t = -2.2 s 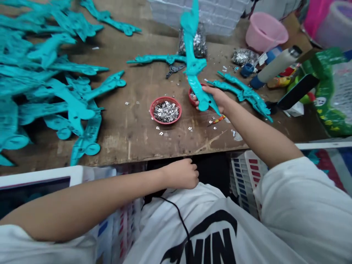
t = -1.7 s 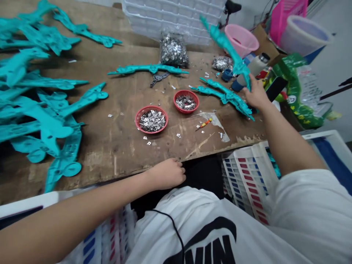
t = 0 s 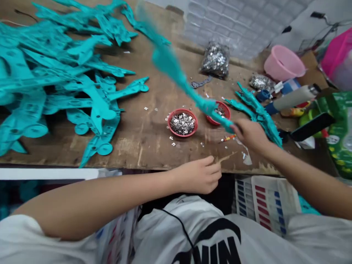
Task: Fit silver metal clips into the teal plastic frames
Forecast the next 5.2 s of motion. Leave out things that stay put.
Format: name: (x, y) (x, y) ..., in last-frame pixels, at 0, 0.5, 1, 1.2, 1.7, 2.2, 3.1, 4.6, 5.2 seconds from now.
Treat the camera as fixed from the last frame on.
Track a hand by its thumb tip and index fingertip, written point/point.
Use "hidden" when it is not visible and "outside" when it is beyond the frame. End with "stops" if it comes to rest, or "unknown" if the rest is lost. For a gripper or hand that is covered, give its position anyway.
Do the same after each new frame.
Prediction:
teal plastic frame: (179, 77) (198, 156) (195, 156) (195, 156) (195, 156) (194, 156) (194, 155) (197, 161) (197, 158)
silver metal clip: hidden hidden hidden hidden (221, 106) (218, 151) (215, 152) (208, 154) (213, 152)
left hand: (214, 179)/(213, 177) (195, 157)/(200, 155) (178, 126)/(179, 128) (180, 120)/(182, 122) (190, 129)/(192, 132) (194, 163)/(198, 166) (194, 163)/(199, 167) (210, 153)/(208, 147) (196, 168)/(206, 160)
right hand: (229, 124)/(229, 127) (216, 118)/(212, 116) (214, 114)/(213, 113) (215, 112)/(215, 112) (215, 107)/(218, 108) (215, 151)/(215, 152) (210, 153)/(211, 152) (207, 157)/(201, 153) (213, 151)/(209, 151)

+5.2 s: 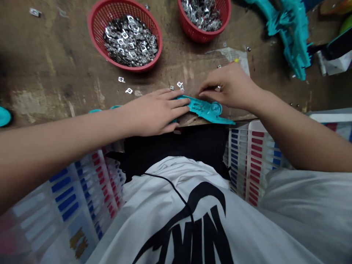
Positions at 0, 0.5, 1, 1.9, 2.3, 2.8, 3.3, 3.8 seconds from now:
teal plastic frame: (175, 109) (173, 108) (172, 107) (168, 103) (166, 104) (163, 107) stops
red and yellow screwdriver: (234, 62) (234, 62) (212, 82) (204, 103) (198, 105) (215, 88) (211, 80) (207, 49)
silver metal clip: (199, 95) (190, 105) hidden hidden hidden hidden hidden hidden
right hand: (198, 94)/(194, 96) (192, 105)/(187, 110) (216, 85)/(207, 83) (195, 103)/(190, 106) (194, 105)/(191, 110) (202, 88)/(199, 88) (205, 80)/(194, 72) (185, 115)/(177, 96)

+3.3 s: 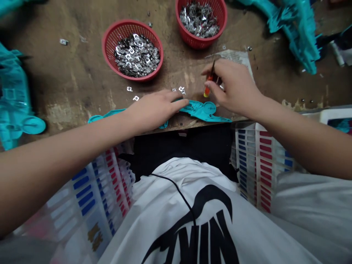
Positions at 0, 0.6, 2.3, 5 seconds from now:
teal plastic frame: (166, 111) (167, 112) outside outside
red and yellow screwdriver: (209, 83) (196, 56) stops
right hand: (204, 83)/(194, 76) (189, 117)/(180, 100) (229, 99)/(223, 60) (323, 41)/(321, 50)

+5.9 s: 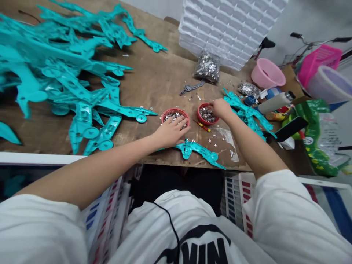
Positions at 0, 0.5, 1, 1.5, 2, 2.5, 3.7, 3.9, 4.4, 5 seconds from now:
teal plastic frame: (187, 148) (189, 148) (187, 147) (186, 149) (187, 149) (185, 148) (194, 153) (188, 151) (186, 153) (184, 150)
silver metal clip: hidden (212, 136) (203, 146) (206, 144) (205, 145) (202, 145) (200, 146) (208, 142) (199, 152) hidden
left hand: (181, 141)/(187, 129) (185, 150)/(192, 141) (181, 157)/(190, 148) (180, 158)/(188, 148) (183, 159)/(188, 148) (180, 126)/(174, 126) (203, 154)/(200, 148) (187, 162)/(194, 156) (186, 167)/(190, 161) (189, 163)/(194, 158)
right hand: (206, 109)/(207, 109) (212, 136)/(207, 135) (204, 148)/(199, 147) (205, 146)/(202, 145) (202, 148)/(202, 148) (205, 146)/(201, 147) (203, 146)/(199, 144) (204, 144)/(205, 145) (199, 153)/(196, 155) (204, 128)/(203, 122)

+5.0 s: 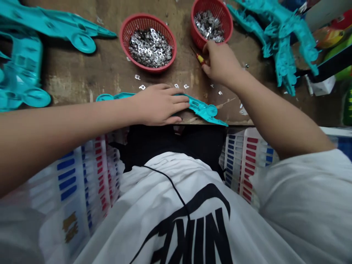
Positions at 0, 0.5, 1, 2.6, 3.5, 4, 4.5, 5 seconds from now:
teal plastic frame: (173, 101) (171, 102) (171, 102) (260, 45) (251, 19) stops
teal plastic frame: (19, 15) (19, 15) (19, 15) outside (182, 111) (181, 110) (178, 107) (177, 101)
red and yellow screwdriver: (201, 59) (201, 103) hidden (202, 53) stops
left hand: (180, 119)/(189, 113) (180, 112)/(190, 100) (178, 110)/(190, 95) (85, 37)/(64, 28) (161, 81)/(171, 87) (177, 97)/(181, 94) (169, 112)/(178, 120) (158, 60)/(152, 69)
right hand: (204, 67)/(203, 56) (199, 107)/(197, 108) unknown

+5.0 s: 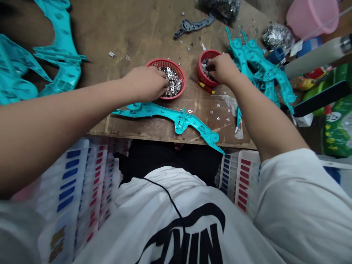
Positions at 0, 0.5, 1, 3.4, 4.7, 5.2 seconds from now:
silver metal clip: hidden (222, 70) (207, 128) (204, 127) (204, 122) (217, 106)
right hand: (213, 71)/(209, 66) (223, 76)/(219, 73) (206, 128)/(205, 129) (206, 129)/(202, 130) (202, 123)/(200, 119) (214, 107)/(217, 109)

